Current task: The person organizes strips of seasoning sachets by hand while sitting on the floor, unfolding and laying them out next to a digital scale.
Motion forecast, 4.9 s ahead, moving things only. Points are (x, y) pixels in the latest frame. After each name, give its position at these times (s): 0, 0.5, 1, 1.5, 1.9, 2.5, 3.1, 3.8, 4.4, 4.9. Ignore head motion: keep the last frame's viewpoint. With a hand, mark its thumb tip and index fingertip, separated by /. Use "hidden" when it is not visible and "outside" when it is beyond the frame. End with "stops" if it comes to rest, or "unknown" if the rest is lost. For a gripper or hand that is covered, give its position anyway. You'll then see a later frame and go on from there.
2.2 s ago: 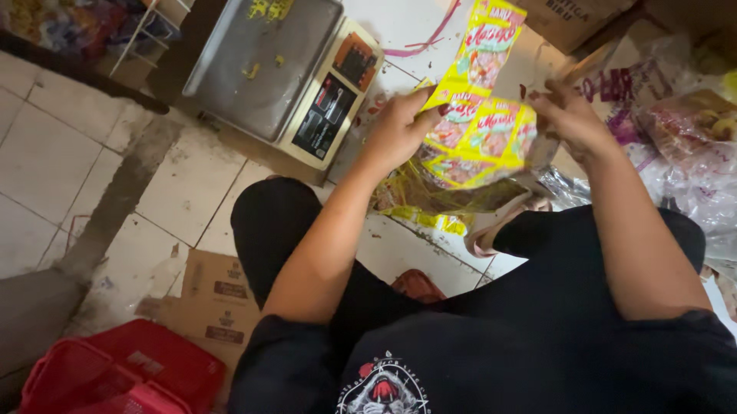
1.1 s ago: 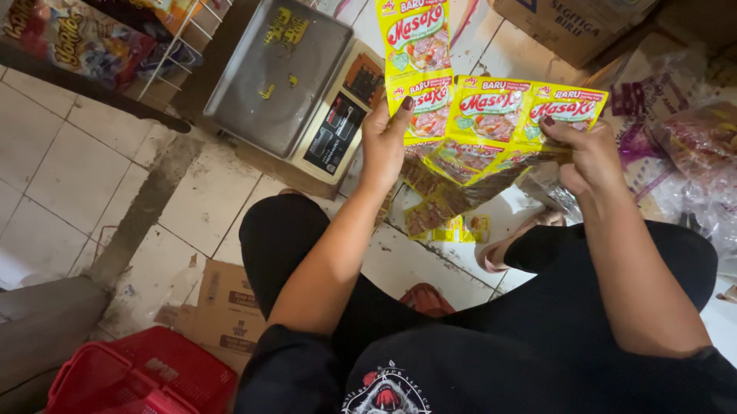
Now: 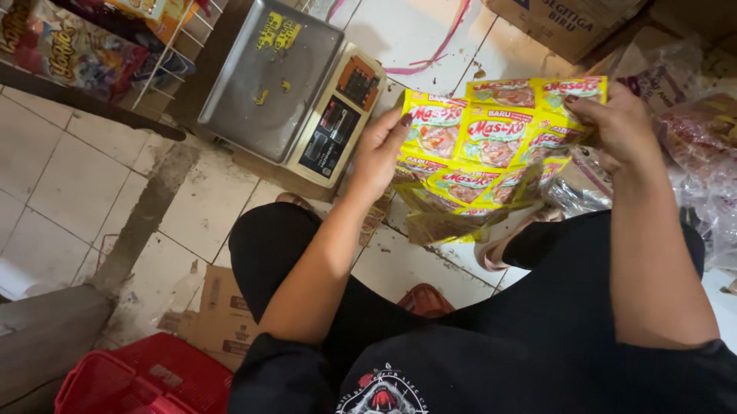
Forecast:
yellow Masako seasoning sachet strips: (493, 147) (465, 139) (481, 129) (483, 129) (485, 130) (484, 129) (478, 131) (466, 135) (454, 186) (450, 173)
left hand: (409, 122)/(418, 111) (381, 110)/(389, 95) (387, 107)/(391, 101) (392, 102)/(397, 99) (396, 107)/(395, 102) (397, 106)/(400, 102) (391, 108)/(392, 105) (393, 111)/(389, 105) (453, 154)/(448, 144) (438, 142)/(429, 127)
right hand: (574, 100)/(574, 90) (530, 122)/(529, 105) (566, 97)/(571, 94) (574, 95)/(579, 95) (575, 96)/(581, 98) (574, 96)/(580, 100) (564, 98)/(569, 103) (541, 106)/(560, 83) (467, 189)/(460, 158) (468, 177)/(464, 167)

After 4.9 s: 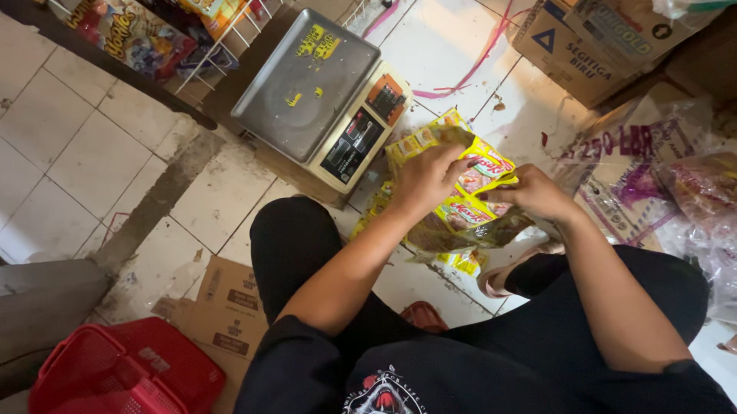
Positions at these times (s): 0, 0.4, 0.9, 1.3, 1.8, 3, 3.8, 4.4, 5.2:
yellow Masako seasoning sachet strips: (474, 193) (472, 186) (476, 190) (476, 184) (491, 200) (501, 209) (470, 208) (455, 200) (482, 214)
left hand: (469, 162)/(462, 147) (466, 153)/(458, 134) (463, 148)/(458, 145) (459, 141)/(457, 139) (461, 173)/(464, 134) (468, 187)/(472, 176) (468, 187)/(464, 180) (453, 176)/(440, 170) (458, 197)/(467, 188)
right hand: (490, 201)/(487, 190) (487, 195)/(481, 186) (492, 194)/(487, 185) (498, 190)/(492, 183) (520, 190)/(513, 181) (532, 190)/(528, 180) (482, 164)/(494, 134) (459, 202)/(462, 190) (491, 214)/(485, 209)

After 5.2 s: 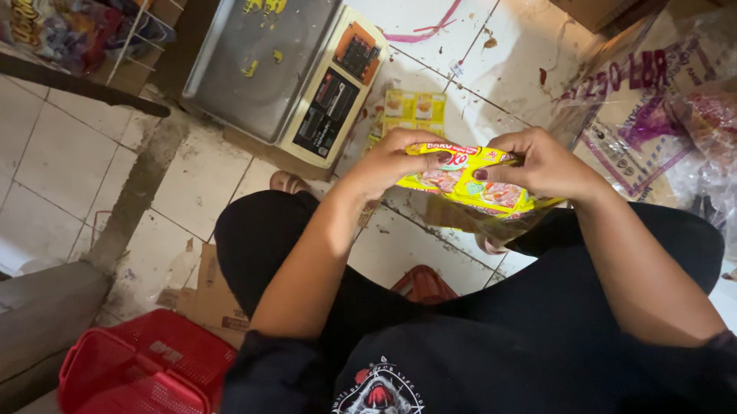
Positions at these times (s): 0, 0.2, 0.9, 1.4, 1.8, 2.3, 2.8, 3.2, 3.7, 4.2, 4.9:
yellow Masako seasoning sachet strips: (472, 179) (472, 179) (477, 176) (478, 175) (486, 164) (498, 161) (490, 148) (466, 145) (461, 145) (465, 126) (460, 125)
left hand: (443, 164)/(453, 151) (446, 154)/(458, 142) (449, 146)/(458, 141) (449, 157)/(462, 118) (450, 149)/(457, 144) (456, 175)/(468, 152) (458, 144)/(471, 139) (445, 136)/(449, 138) (449, 136)/(451, 121) (451, 117)/(450, 102) (447, 119)/(446, 103)
right hand: (483, 177)/(476, 172) (481, 179)/(478, 165) (488, 171)/(480, 158) (498, 169)/(492, 161) (504, 155)/(497, 142) (530, 140)/(524, 124) (504, 119)/(504, 70) (477, 174)/(484, 105) (472, 164)/(469, 137) (479, 143)/(484, 101) (475, 141)/(480, 112)

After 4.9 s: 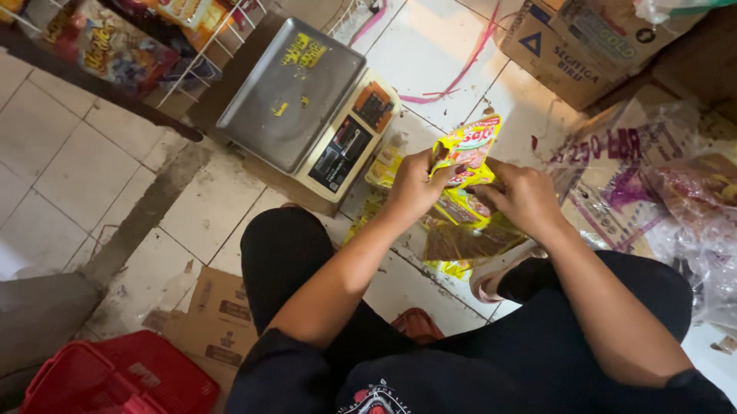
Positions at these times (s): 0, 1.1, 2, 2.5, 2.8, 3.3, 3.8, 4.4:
yellow Masako seasoning sachet strips: (464, 175) (469, 187) (470, 192) (472, 186) (475, 183) (488, 195) (482, 193) (473, 183)
left hand: (453, 168)/(453, 155) (458, 191)/(456, 167) (450, 181)/(457, 172) (451, 177)/(454, 162) (448, 192)/(453, 174) (456, 186)/(458, 169) (455, 182)/(455, 168) (456, 172)/(450, 162)
right hand: (477, 190)/(482, 166) (488, 189)/(491, 173) (490, 200)/(484, 192) (496, 193)/(487, 189) (507, 182)/(500, 179) (521, 164)/(521, 164) (513, 167)/(513, 169) (513, 163)/(515, 159)

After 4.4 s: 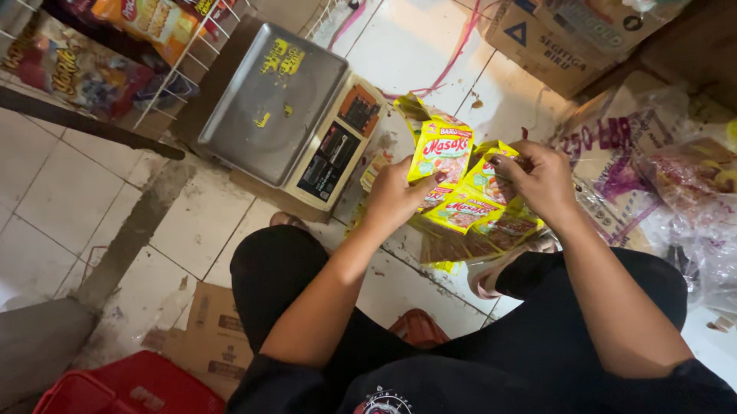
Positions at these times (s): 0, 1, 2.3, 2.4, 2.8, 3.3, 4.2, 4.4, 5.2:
yellow Masako seasoning sachet strips: (461, 184) (438, 189) (449, 183) (449, 183) (445, 176) (440, 175) (469, 180) (474, 178) (447, 193)
left hand: (441, 176)/(435, 164) (436, 179)/(435, 171) (433, 184)/(445, 178) (433, 182)/(444, 177) (434, 179)/(440, 175) (423, 160)/(426, 155) (434, 176)/(435, 156) (433, 189)/(430, 158) (435, 181)/(432, 169)
right hand: (499, 161)/(501, 157) (453, 219)/(447, 206) (477, 206)/(468, 203) (476, 206)/(467, 204) (467, 211)/(458, 200) (475, 196)/(469, 190) (515, 169)/(509, 162) (520, 161)/(518, 153) (468, 184)/(474, 145)

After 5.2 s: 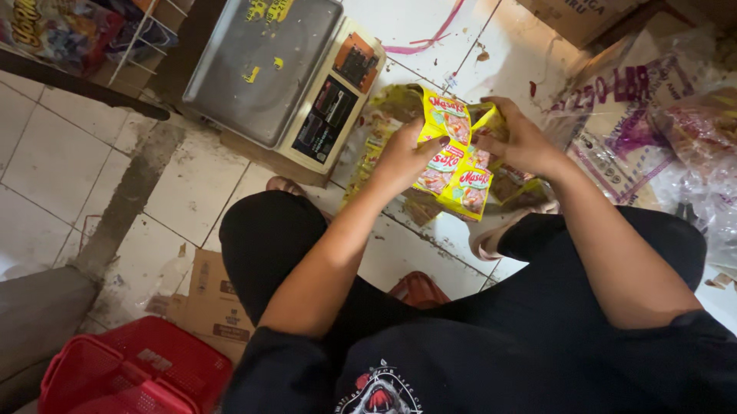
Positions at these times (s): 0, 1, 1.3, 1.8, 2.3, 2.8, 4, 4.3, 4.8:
yellow Masako seasoning sachet strips: (456, 155) (457, 151) (458, 153) (454, 160) (453, 178) (455, 182) (484, 163) (485, 163) (478, 149)
left hand: (444, 142)/(441, 129) (445, 142)/(449, 129) (446, 137)/(452, 124) (437, 142)/(422, 136) (445, 181)/(440, 162) (441, 172)/(434, 173) (453, 173)/(461, 148) (454, 179)/(463, 154) (459, 138)/(457, 124)
right hand: (479, 145)/(487, 102) (472, 161)/(468, 159) (475, 158)/(471, 155) (474, 159)/(467, 156) (462, 175)/(460, 177) (460, 177)/(459, 178) (514, 145)/(505, 138) (517, 137)/(511, 130) (503, 132)/(504, 118)

